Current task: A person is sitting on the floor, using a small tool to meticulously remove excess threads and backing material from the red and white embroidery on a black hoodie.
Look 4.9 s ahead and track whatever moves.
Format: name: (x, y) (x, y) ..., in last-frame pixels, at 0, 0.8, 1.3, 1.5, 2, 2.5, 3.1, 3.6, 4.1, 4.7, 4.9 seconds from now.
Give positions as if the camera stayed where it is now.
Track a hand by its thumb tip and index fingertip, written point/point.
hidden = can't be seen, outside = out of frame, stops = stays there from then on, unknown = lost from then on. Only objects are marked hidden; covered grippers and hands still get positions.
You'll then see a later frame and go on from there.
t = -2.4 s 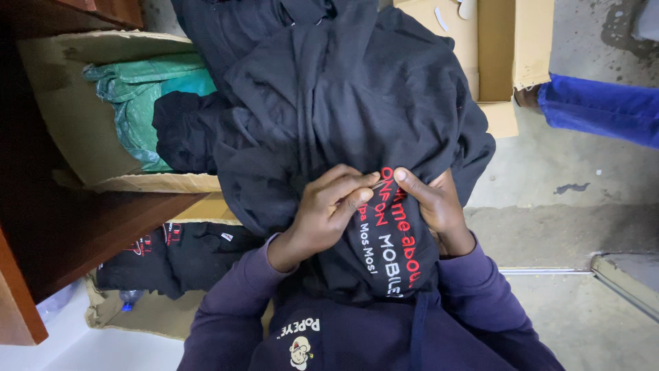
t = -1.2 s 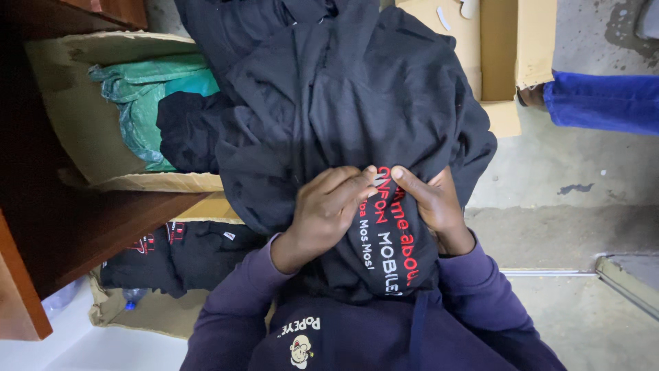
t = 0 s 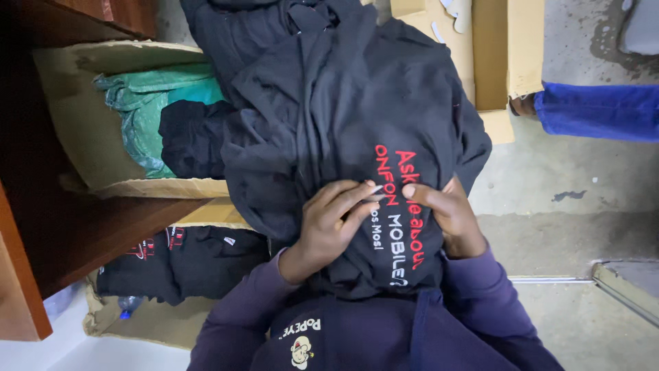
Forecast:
small metal thread snips: (375, 194) (372, 181) (374, 182) (376, 181) (372, 179) (380, 189) (382, 192) (384, 191) stops
left hand: (377, 210)/(376, 191) (376, 194)/(375, 177) (375, 196)/(376, 179) (377, 194)/(378, 176) (373, 191)/(375, 176) (380, 204)/(381, 186) (383, 205)/(384, 190) (385, 205)/(385, 189) (385, 203)/(386, 185) (381, 200)/(384, 189) (384, 195)/(389, 188)
right hand: (402, 196)/(403, 163) (415, 198)/(418, 156) (415, 200)/(417, 161) (411, 201)/(414, 161) (413, 200)/(417, 156) (415, 180)/(422, 144) (418, 177)/(425, 146) (414, 179)/(424, 146) stops

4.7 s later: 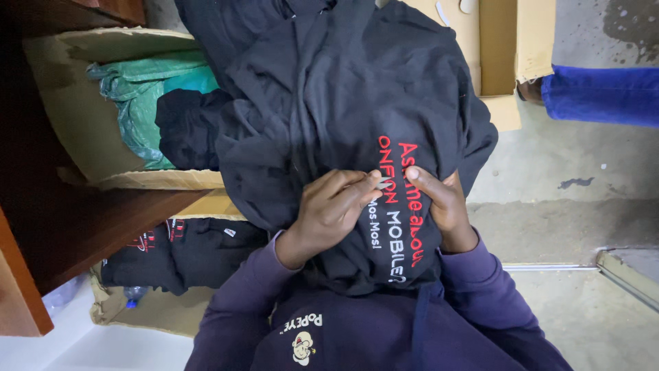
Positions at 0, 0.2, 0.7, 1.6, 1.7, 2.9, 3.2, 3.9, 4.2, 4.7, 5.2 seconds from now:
small metal thread snips: (380, 183) (382, 183) (380, 198) (379, 197) (378, 197) (380, 195) (385, 194) (383, 199) (389, 194) stops
left hand: (378, 196)/(381, 184) (381, 191)/(386, 184) (384, 214)/(384, 197) (382, 212)/(383, 198) (381, 212)/(383, 198) (382, 209)/(385, 196) (385, 209)/(388, 197) (388, 217)/(388, 196) (394, 208)/(394, 193) stops
right hand: (412, 173)/(424, 135) (411, 174)/(419, 136) (422, 170)/(429, 138) (422, 170)/(428, 139) (422, 171)/(429, 141) (407, 177)/(422, 142) (404, 177)/(418, 140) (415, 173)/(414, 147) (421, 167)/(420, 146) (419, 162)/(419, 150) (424, 163)/(424, 148)

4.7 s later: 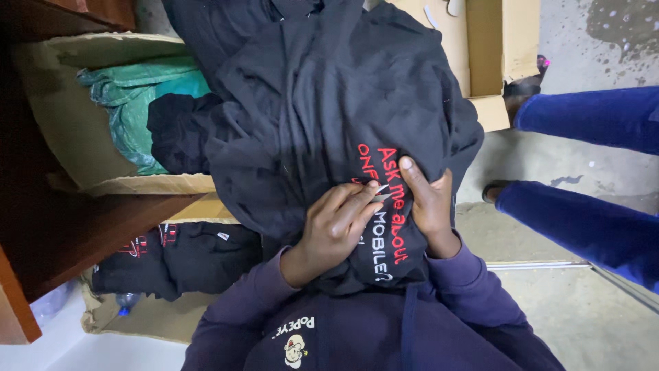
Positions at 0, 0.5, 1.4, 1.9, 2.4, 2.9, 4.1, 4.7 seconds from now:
small metal thread snips: (379, 195) (378, 195) (374, 189) (378, 186) (379, 186) (378, 186) (373, 183) (373, 181)
left hand: (381, 208)/(379, 193) (380, 208)/(379, 193) (375, 198)/(381, 192) (380, 200)/(379, 184) (381, 202)/(380, 184) (381, 201)/(379, 185) (376, 197)/(376, 179) (377, 196)/(376, 177)
right hand: (407, 162)/(406, 150) (412, 163)/(411, 149) (404, 167)/(404, 146) (407, 172)/(409, 149) (409, 171)/(410, 150) (406, 171)/(408, 152) (408, 173)/(413, 144) (413, 172)/(419, 145)

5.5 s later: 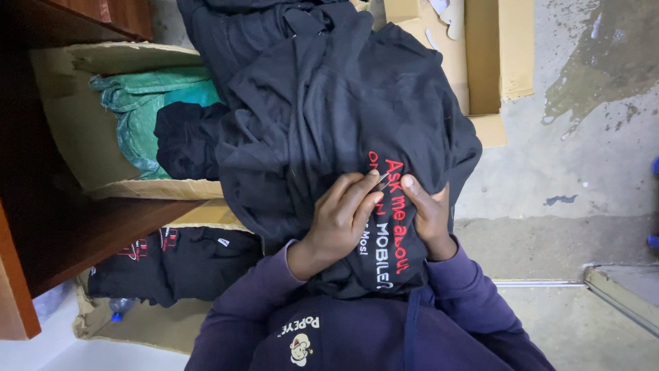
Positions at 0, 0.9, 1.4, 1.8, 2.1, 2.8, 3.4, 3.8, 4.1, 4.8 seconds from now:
small metal thread snips: (379, 184) (378, 180) (406, 258) (393, 222) (391, 221) (391, 218) (389, 209) (408, 221) (384, 213) (380, 197)
left hand: (380, 199)/(381, 180) (379, 194)/(381, 180) (407, 277)/(415, 252) (389, 238)/(394, 209) (389, 238)/(390, 219) (386, 234)/(392, 223) (383, 225)/(387, 211) (399, 235)/(408, 225) (380, 231)/(386, 216) (373, 211)/(382, 196)
right hand: (411, 181)/(421, 153) (405, 185)/(414, 156) (416, 184)/(410, 172) (416, 171)/(410, 172) (416, 175)/(409, 174) (417, 172)/(408, 179) (411, 175)/(403, 167) (397, 143)/(392, 136) (393, 187)/(395, 169) (400, 180)/(402, 166)

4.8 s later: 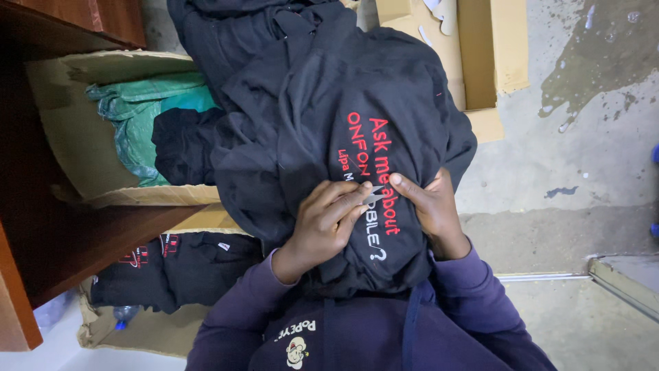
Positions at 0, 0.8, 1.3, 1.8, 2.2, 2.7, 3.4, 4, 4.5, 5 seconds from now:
small metal thread snips: (372, 196) (374, 194) (375, 190) (370, 210) (371, 209) (372, 209) (374, 205) (381, 234) (365, 212) (365, 211)
left hand: (365, 210)/(373, 195) (365, 205)/(376, 202) (366, 202)/(375, 200) (367, 225)/(372, 212) (368, 222)/(375, 208) (368, 224)/(374, 208) (365, 217)/(375, 208) (377, 244)/(383, 236) (361, 226)/(368, 210) (361, 224)/(368, 209)
right hand: (392, 179)/(393, 164) (391, 181)/(392, 165) (392, 181)/(396, 163) (398, 176)/(399, 162) (394, 177)/(397, 162) (393, 176)/(394, 163) (396, 182)/(395, 167) (414, 187)/(406, 178) (422, 184)/(411, 181) (422, 189)/(412, 186)

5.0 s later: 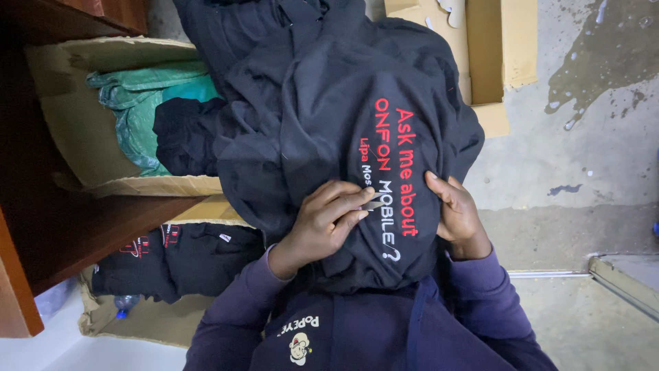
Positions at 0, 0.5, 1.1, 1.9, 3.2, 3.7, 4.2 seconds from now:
small metal thread snips: (373, 202) (372, 202) (375, 202) (375, 198) (359, 208) (365, 208) (362, 204)
left hand: (368, 215)/(376, 199) (368, 215)/(375, 199) (370, 214)/(380, 200) (369, 207)/(381, 202) (352, 219)/(362, 206) (357, 216)/(364, 213) (355, 214)/(364, 206)
right hand: (429, 181)/(419, 178) (400, 196)/(407, 159) (402, 193)/(402, 162) (404, 193)/(403, 163) (425, 199)/(410, 177) stops

